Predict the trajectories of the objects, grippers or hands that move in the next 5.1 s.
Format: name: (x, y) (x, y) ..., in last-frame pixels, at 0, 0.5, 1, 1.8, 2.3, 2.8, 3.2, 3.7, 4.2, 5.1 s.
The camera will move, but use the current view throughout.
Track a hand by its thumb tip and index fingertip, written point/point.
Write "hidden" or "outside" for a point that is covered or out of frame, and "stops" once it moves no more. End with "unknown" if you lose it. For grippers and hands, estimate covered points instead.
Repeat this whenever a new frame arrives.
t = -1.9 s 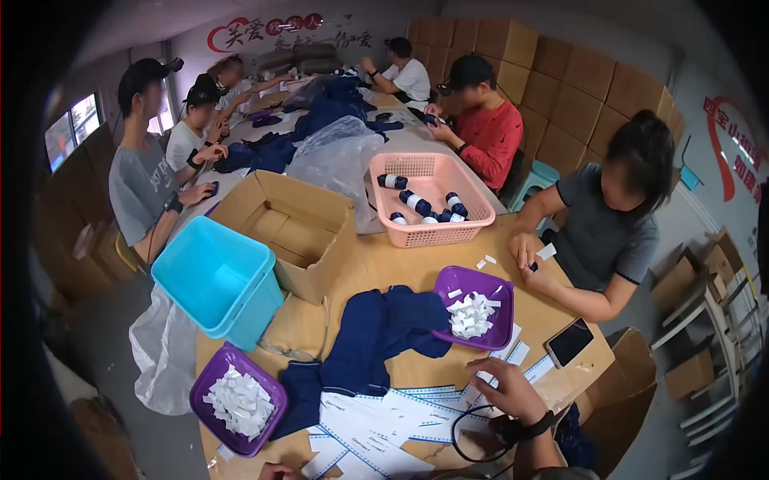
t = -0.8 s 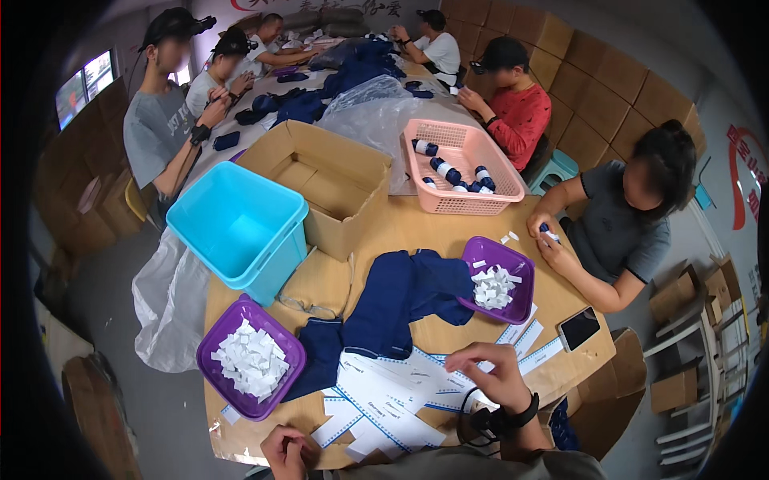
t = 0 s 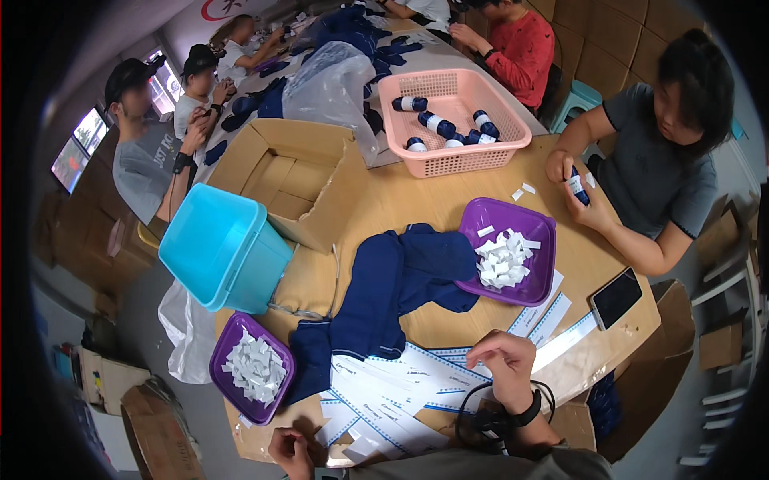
left hand: (298, 435)/(299, 435) (294, 435)/(295, 438) (319, 439)/(319, 436) (425, 229)/(423, 213) (395, 190)/(385, 185) (399, 185)/(375, 163) (394, 167)/(359, 141) (381, 161)/(358, 145) (370, 163)/(356, 148) (364, 158)/(344, 138)
right hand: (484, 351)/(473, 354) (461, 378)/(449, 375) (456, 385)/(446, 383) (442, 396)/(434, 394) (433, 389)/(425, 386) (438, 384)/(430, 379) (444, 387)/(433, 383) (444, 392)/(435, 390) (445, 394)/(436, 391) unknown

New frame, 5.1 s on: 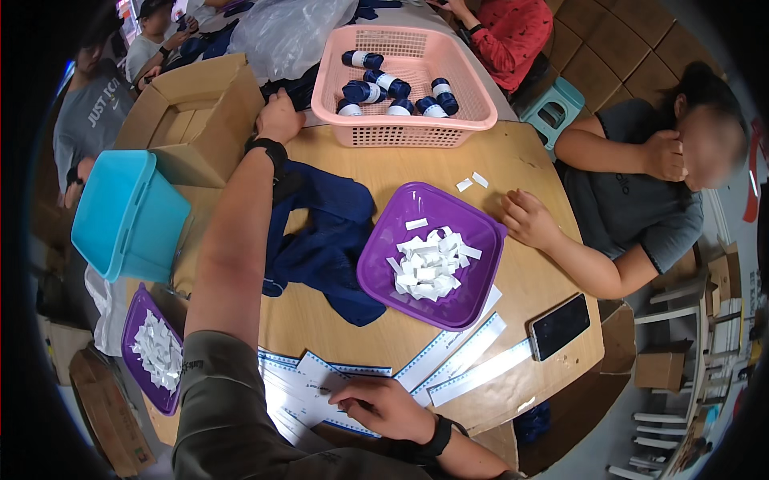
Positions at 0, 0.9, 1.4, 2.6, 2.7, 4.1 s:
stack of navy satin eye masks: (291, 92) (289, 96) (286, 100) (294, 109) (293, 109) (306, 200)
left hand: (297, 114)/(280, 89) (302, 123)/(294, 116) (303, 120)/(287, 113) (279, 127)/(275, 121) (279, 128)/(275, 121) (272, 236)/(264, 221)

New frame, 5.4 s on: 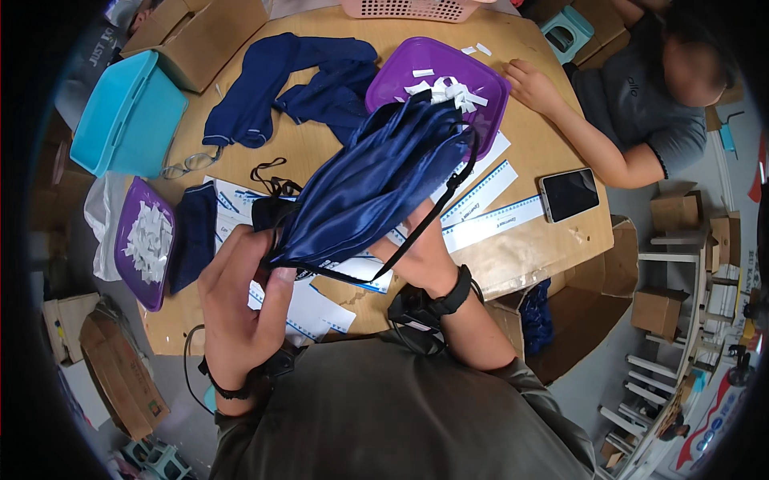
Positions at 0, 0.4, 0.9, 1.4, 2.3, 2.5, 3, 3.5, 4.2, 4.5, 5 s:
stack of navy satin eye masks: (373, 182) (367, 193) (383, 192) (393, 181) hidden hidden hidden hidden (262, 158) (274, 162) (272, 166)
left hand: (281, 269)/(277, 238) (304, 270)/(304, 259) (288, 278)/(282, 256) (263, 288)/(266, 273) (290, 258)/(283, 243) (283, 257)/(280, 241) (289, 250)/(289, 229) (279, 244)/(280, 229) (270, 258)/(271, 242) stops
right hand: (364, 239)/(372, 182) (368, 263)/(365, 186) (390, 218)/(396, 177) (401, 193)/(415, 156) (432, 118)/(445, 88) (401, 125)/(412, 86) (295, 116)/(315, 86) (316, 114)/(324, 99) (293, 151)/(307, 122) (294, 156)/(303, 129) (292, 158)/(301, 133)

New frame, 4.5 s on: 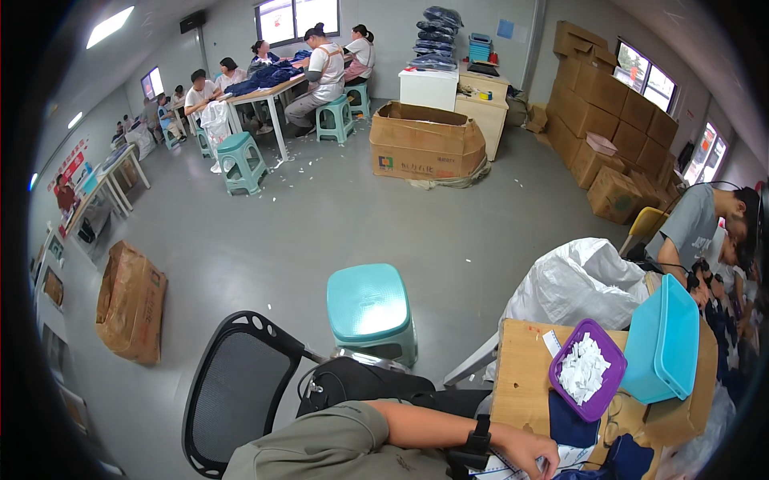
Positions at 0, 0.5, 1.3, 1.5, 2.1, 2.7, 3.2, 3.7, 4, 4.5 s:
left hand: outside outside/(545, 479) (541, 476)/(549, 476) (540, 473)/(543, 473) (542, 469)/(541, 468) (540, 469)/(541, 468) stops

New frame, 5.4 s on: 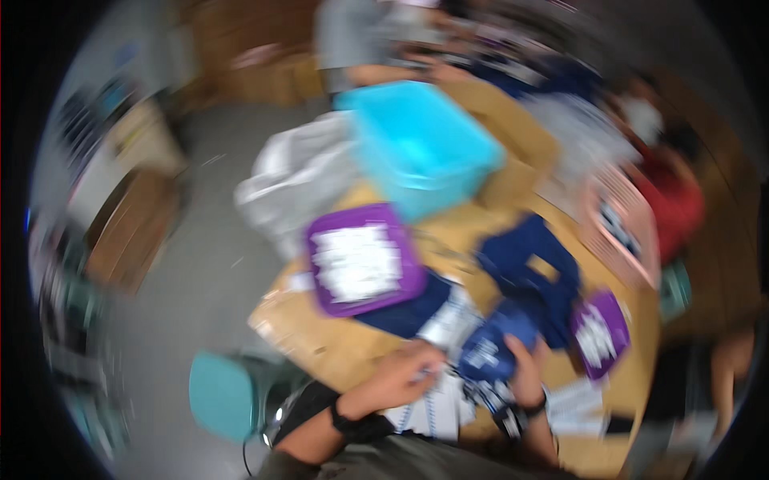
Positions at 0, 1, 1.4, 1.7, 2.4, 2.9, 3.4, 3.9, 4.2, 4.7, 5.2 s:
stack of navy satin eye masks: (499, 341) (582, 329) (518, 358) (534, 359) stops
navy sock: hidden (535, 245) (535, 245) (535, 245) (527, 236) (536, 239) (560, 235) (541, 317) (495, 359) (470, 363) (465, 350)
left hand: (433, 375)/(437, 366) (432, 379)/(434, 376) (434, 381)/(435, 378) (434, 382)/(435, 379) (436, 383)/(436, 379) (435, 385)/(437, 380) (437, 380)/(437, 375) (428, 379)/(429, 375) (453, 391)/(473, 387) (428, 342)/(443, 335) (441, 348)/(443, 331)
right hand: (509, 340)/(514, 319) (574, 356)/(592, 339) (527, 391)/(523, 367) (535, 378)/(536, 354) (501, 264)/(504, 251) (531, 253)/(536, 249) (572, 243)/(571, 240) (552, 334)/(566, 308) (514, 384)/(525, 353) (471, 421)/(466, 401) (459, 428)/(459, 412)

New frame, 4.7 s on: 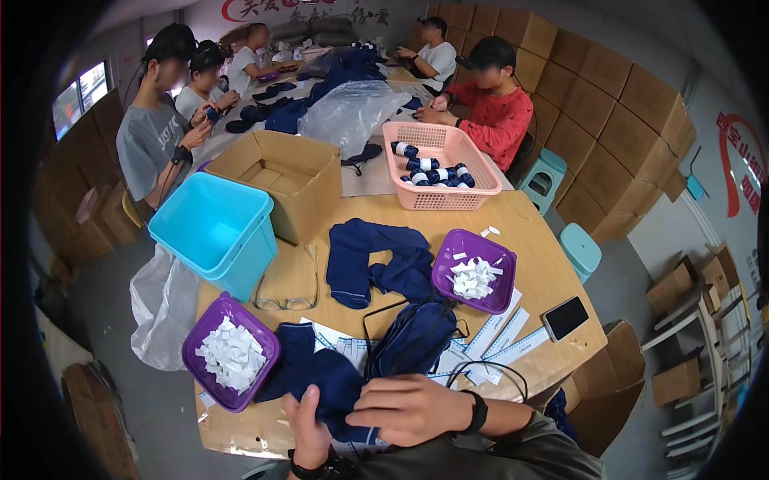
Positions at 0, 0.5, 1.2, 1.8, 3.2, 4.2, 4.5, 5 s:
navy sock: (333, 386) (322, 380) (324, 380) (360, 401) (371, 452) (366, 444) (368, 444) (372, 453)
left hand: (304, 388)/(318, 373) (316, 386)/(311, 372) (322, 401)/(324, 389) (357, 423)/(359, 412) (360, 460)/(352, 451) (357, 450)/(340, 436) (356, 450)/(341, 442) (354, 456)/(345, 445)
right hand: (378, 426)/(350, 416) (381, 435)/(359, 426) (398, 392)/(379, 385) (375, 410)/(370, 397) (371, 448)/(383, 437) (360, 431)/(378, 421) (364, 429)/(381, 421) (365, 450)/(384, 442)

